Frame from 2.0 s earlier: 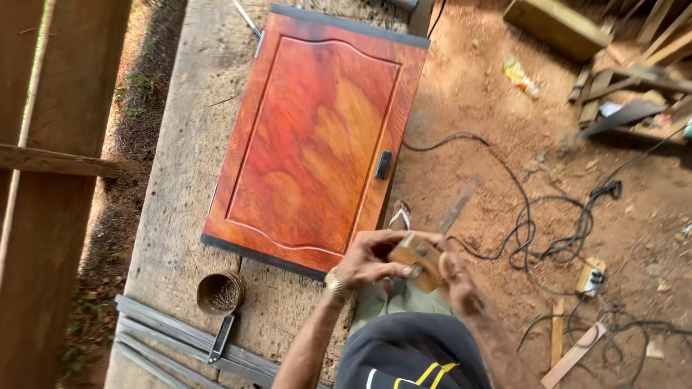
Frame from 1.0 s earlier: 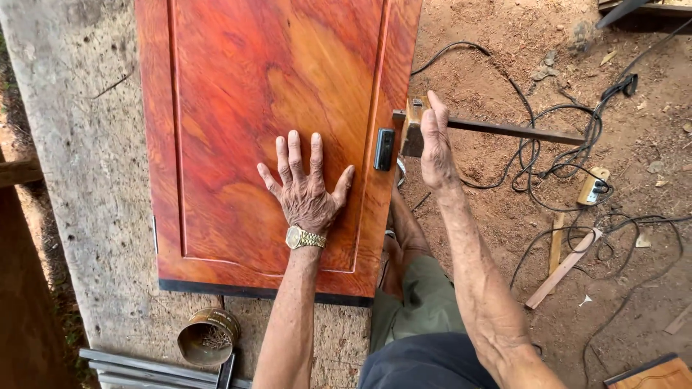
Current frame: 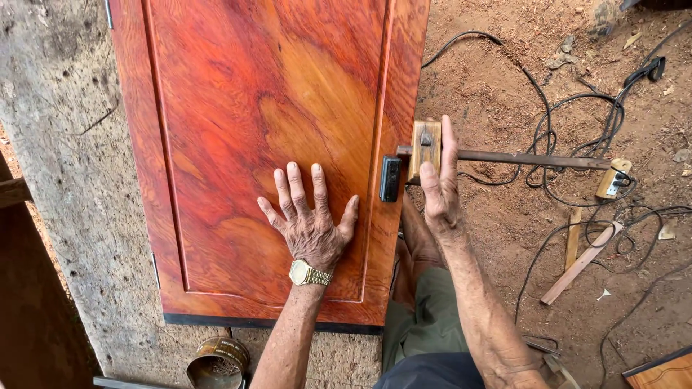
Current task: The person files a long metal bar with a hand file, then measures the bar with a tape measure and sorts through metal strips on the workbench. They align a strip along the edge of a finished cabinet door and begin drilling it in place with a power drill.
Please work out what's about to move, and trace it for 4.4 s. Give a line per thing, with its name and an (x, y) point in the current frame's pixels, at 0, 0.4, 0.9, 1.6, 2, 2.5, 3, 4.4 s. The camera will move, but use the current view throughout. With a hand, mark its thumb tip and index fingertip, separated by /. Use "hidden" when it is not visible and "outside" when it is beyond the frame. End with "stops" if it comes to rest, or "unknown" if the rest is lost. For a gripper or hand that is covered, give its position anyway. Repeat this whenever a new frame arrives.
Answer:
wooden marking gauge: (427, 151) (431, 143) (428, 145) (426, 138) (427, 124) (425, 131) (423, 121) (422, 139)
left hand: (354, 197)/(316, 166) (356, 195)/(319, 162) (354, 192)/(317, 157) (354, 191)/(317, 156) (353, 189)/(315, 156) (353, 187)/(315, 153) stops
right hand: (429, 164)/(445, 120) (436, 150)/(449, 109) (432, 149)/(444, 113) (431, 146)/(441, 110) (432, 126)/(444, 92) (430, 139)/(441, 101) (429, 129)/(440, 91) (404, 147)/(435, 108)

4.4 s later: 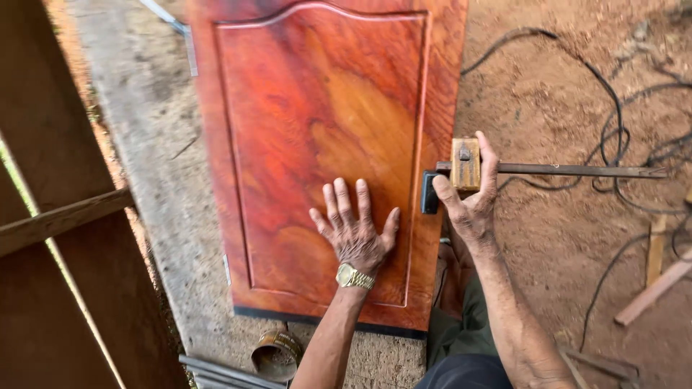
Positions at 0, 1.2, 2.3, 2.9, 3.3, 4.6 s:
wooden marking gauge: (466, 165) (473, 177) (466, 164) (466, 161) (464, 161) (524, 203)
left hand: (395, 208)/(360, 181) (404, 224)/(368, 199) (401, 216)/(365, 193) stops
right hand: (447, 174)/(480, 134) (486, 168)/(484, 138) (474, 158)/(476, 128) (473, 155)/(476, 124) (471, 154)/(473, 125) (512, 229)/(513, 179)

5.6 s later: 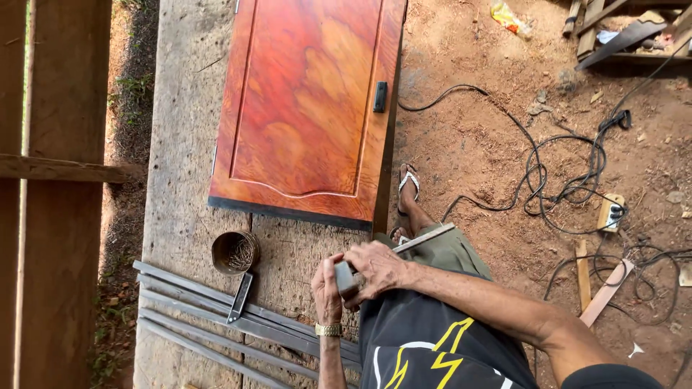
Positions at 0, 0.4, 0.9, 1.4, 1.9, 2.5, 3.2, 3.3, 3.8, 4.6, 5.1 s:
wooden marking gauge: (348, 278) (326, 264) (304, 294) (338, 282) (466, 58) (439, 45) (366, 194) (398, 137) (439, 11) (434, 6) (434, 9)
left hand: (328, 261)/(342, 257) (266, 281)/(271, 278) (250, 292)/(254, 287) (280, 250)/(280, 247) (348, 115)/(329, 101) (342, 83)/(321, 67) (341, 78)/(320, 65) (342, 80)/(320, 66) (342, 84)/(322, 69) stops
right hand: (353, 308)/(346, 260) (327, 289)/(320, 243) (316, 316)/(300, 280) (350, 296)/(335, 265) (458, 71)/(490, 25) (419, 76)/(445, 34) (378, 216)/(365, 173) (409, 163)/(418, 133) (442, 37)/outside (432, 19)/outside (433, 24)/outside

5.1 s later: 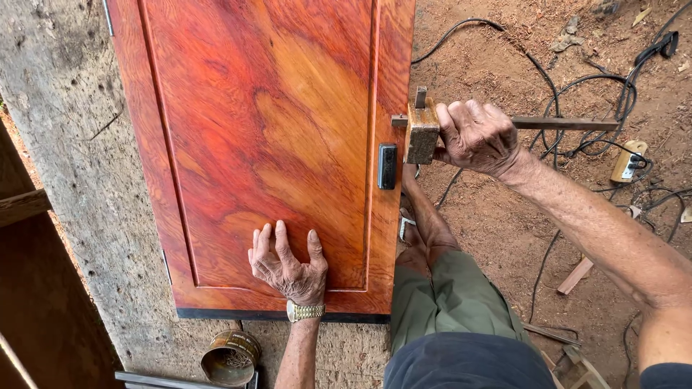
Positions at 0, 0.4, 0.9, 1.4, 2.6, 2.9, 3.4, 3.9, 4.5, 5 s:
wooden marking gauge: (422, 131) (423, 130) (423, 133) (423, 137) (420, 136) (418, 132) (419, 132) outside (439, 311) (423, 160)
left hand: (311, 230)/(279, 221) (310, 230)/(279, 220) (311, 231)/(279, 221) (310, 232)/(278, 222) (307, 231)/(277, 221) (306, 230)/(275, 221) (304, 229)/(273, 219) (314, 234)/(284, 225) (315, 224)/(283, 218) (343, 88)/(302, 52)
right hand: (421, 146)/(443, 101) (421, 144)/(443, 103) (422, 152)/(443, 104) (425, 154)/(448, 112) (420, 154)/(441, 110) (420, 146)/(439, 108) (419, 150)/(442, 109) outside (435, 336)/(447, 297) (425, 172)/(440, 139)

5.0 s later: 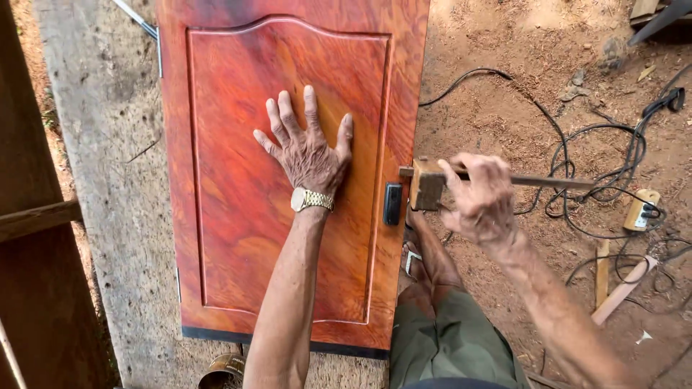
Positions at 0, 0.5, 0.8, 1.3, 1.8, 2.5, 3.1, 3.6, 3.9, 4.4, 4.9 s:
wooden marking gauge: (428, 184) (423, 179) (414, 170) (411, 171) (409, 163) (408, 170) (413, 134) (425, 58) (430, 3) outside (434, 275)
left hand: (348, 116)/(307, 84) (343, 116)/(300, 85) (338, 118)/(306, 84) (344, 109)/(321, 67) (343, 108)/(323, 68) (344, 113)/(326, 73) (344, 110)/(327, 68) (346, 104)/(330, 62) (343, 108)/(326, 67) (348, 110)/(328, 70) (363, 318)/(353, 272)
right hand: (432, 196)/(445, 162) (440, 185)/(425, 166) (421, 182)/(427, 152) (416, 178)/(426, 150) (415, 167)/(427, 138) (410, 175)/(427, 148) (417, 141)/(430, 115) (428, 63)/(442, 35) (437, 2)/outside outside (425, 278)/(439, 261)

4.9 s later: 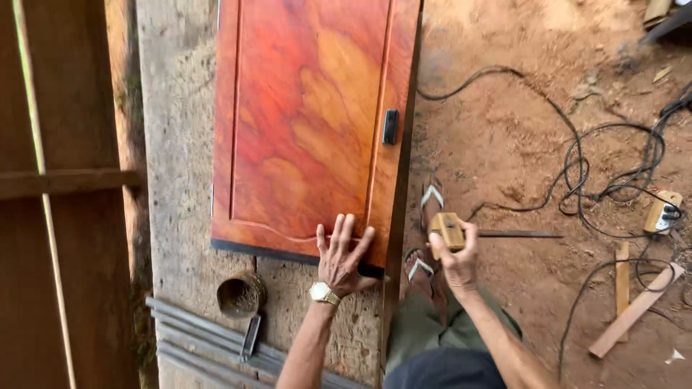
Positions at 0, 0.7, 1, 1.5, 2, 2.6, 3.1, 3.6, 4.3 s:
wooden marking gauge: (448, 232) (399, 132) (402, 121) (398, 211) (398, 250) (400, 254) (374, 341) (367, 376) (319, 359)
long gray metal strip: (249, 341) (249, 341) (249, 341) (249, 341) (249, 341) (249, 341) (249, 341) (249, 341) outside
left hand: (382, 277)/(370, 228) (377, 263)/(349, 225) (372, 269)/(353, 226) (371, 270)/(353, 226) (371, 263)/(353, 218) (367, 259)/(354, 214) (323, 314)/(289, 284) outside outside
right hand: (438, 233)/(453, 220) (369, 139)/(401, 107) (366, 132)/(401, 99) (368, 215)/(404, 184) (367, 254)/(401, 224) (372, 250)/(406, 222) (351, 358)/(365, 308) outside (363, 302)/(341, 291)

